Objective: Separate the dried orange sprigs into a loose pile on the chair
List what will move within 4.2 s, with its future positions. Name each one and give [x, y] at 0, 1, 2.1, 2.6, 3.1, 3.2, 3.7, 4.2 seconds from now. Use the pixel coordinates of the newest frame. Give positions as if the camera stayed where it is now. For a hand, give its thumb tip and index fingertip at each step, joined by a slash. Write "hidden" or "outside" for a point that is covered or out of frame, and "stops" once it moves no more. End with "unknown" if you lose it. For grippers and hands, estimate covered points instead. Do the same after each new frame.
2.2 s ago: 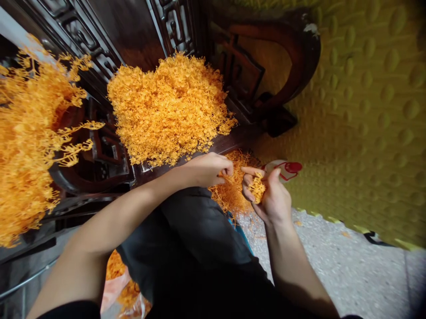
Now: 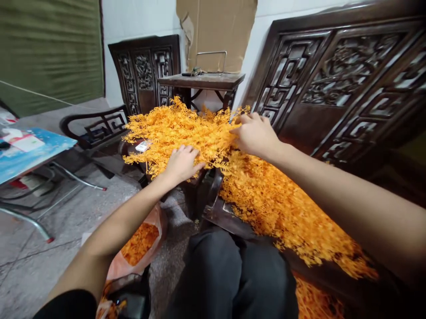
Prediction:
branching dried orange sprig: hidden [233, 157] [237, 164] [317, 178] outside outside [411, 261] outside
left hand: [204, 163]/[199, 156] [206, 173]/[207, 152] [200, 165]/[202, 146] [190, 164]/[189, 147] outside/[375, 176] outside/[410, 197] [342, 226]/[339, 225] [398, 269]/[387, 266]
right hand: [233, 137]/[229, 134] [239, 172]/[237, 175] [265, 179]/[250, 172] unknown

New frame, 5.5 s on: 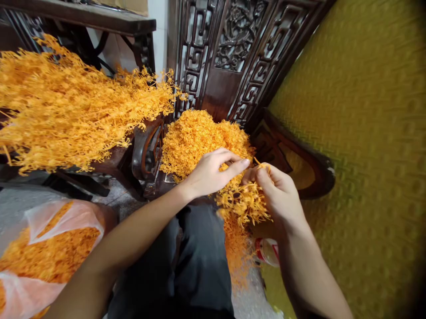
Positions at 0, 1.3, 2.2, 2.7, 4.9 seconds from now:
branching dried orange sprig: [246, 193] [250, 206] [285, 232] hidden [224, 237]
left hand: [249, 163]/[246, 165] [242, 169]/[236, 161] [258, 204]/[266, 205] [255, 176]/[255, 179] unknown
right hand: [255, 169]/[249, 181] [235, 195]/[230, 202] [255, 218]/[263, 225] unknown

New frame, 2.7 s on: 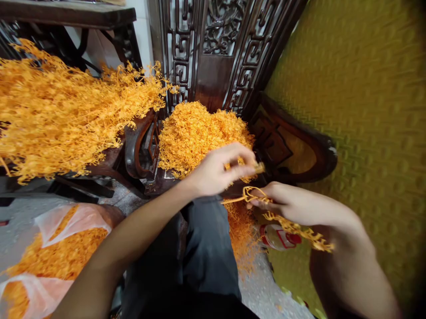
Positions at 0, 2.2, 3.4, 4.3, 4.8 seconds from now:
branching dried orange sprig: hidden [223, 228] [235, 208] [207, 149] [206, 142]

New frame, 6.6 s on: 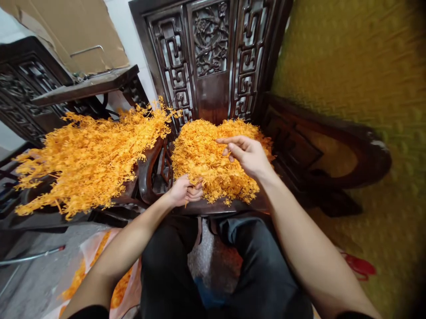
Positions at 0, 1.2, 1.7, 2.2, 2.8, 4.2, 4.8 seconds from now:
branching dried orange sprig: [210, 175] [208, 169] [210, 165] [212, 169] [214, 179] [206, 181] [210, 187]
left hand: [201, 183]/[193, 189] [198, 177]/[193, 185] [194, 170]/[192, 176] [199, 175]/[194, 181] [201, 187]/[198, 190] [189, 178]/[185, 189] [196, 183]/[196, 185]
right hand: [228, 144]/[224, 143] [221, 151]/[221, 156] unknown

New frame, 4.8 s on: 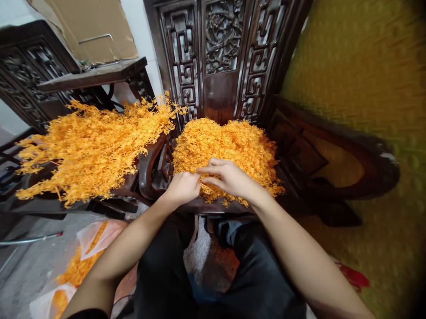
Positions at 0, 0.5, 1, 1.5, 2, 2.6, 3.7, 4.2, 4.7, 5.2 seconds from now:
branching dried orange sprig: [210, 186] [211, 181] [212, 184] [211, 189] [212, 194] [212, 192] [215, 196] [213, 196] [214, 204] [219, 212]
left hand: [196, 181]/[195, 183] [198, 174]/[195, 184] [204, 175]/[196, 185] [203, 180]/[194, 190] [201, 185]/[195, 194] [200, 188]/[197, 191] [198, 198]/[199, 200] [196, 200]/[197, 201] [203, 202]/[204, 202] [207, 202]/[202, 208]
right hand: [202, 180]/[196, 175] [231, 147]/[233, 149] [210, 172]/[208, 167] [230, 154]/[226, 149] unknown

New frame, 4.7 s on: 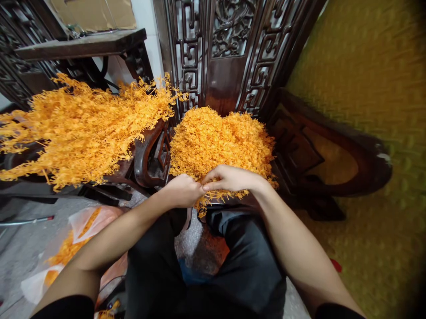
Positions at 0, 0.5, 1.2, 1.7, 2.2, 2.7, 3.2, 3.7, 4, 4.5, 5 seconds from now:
branching dried orange sprig: [210, 195] [214, 203] [209, 175] [209, 173] [208, 162] [204, 167] [202, 172] [196, 164] [194, 167] [203, 172] [194, 163]
left hand: [199, 192]/[200, 192] [204, 192]/[198, 198] [204, 167]/[195, 176] [200, 166]/[189, 176] [200, 164]/[191, 175] [196, 161]/[186, 174] [196, 161]/[189, 171] [190, 154]/[185, 165] [190, 154]/[185, 166] [195, 158]/[188, 169] [185, 154]/[180, 166]
right hand: [205, 190]/[203, 187] [270, 124]/[267, 131] [215, 150]/[218, 159] [250, 137]/[249, 138] [223, 135]/[216, 143] [253, 130]/[256, 138] [232, 136]/[232, 144] [231, 138]/[232, 142] [242, 129]/[244, 138] [207, 154]/[206, 161] [231, 147]/[237, 146]

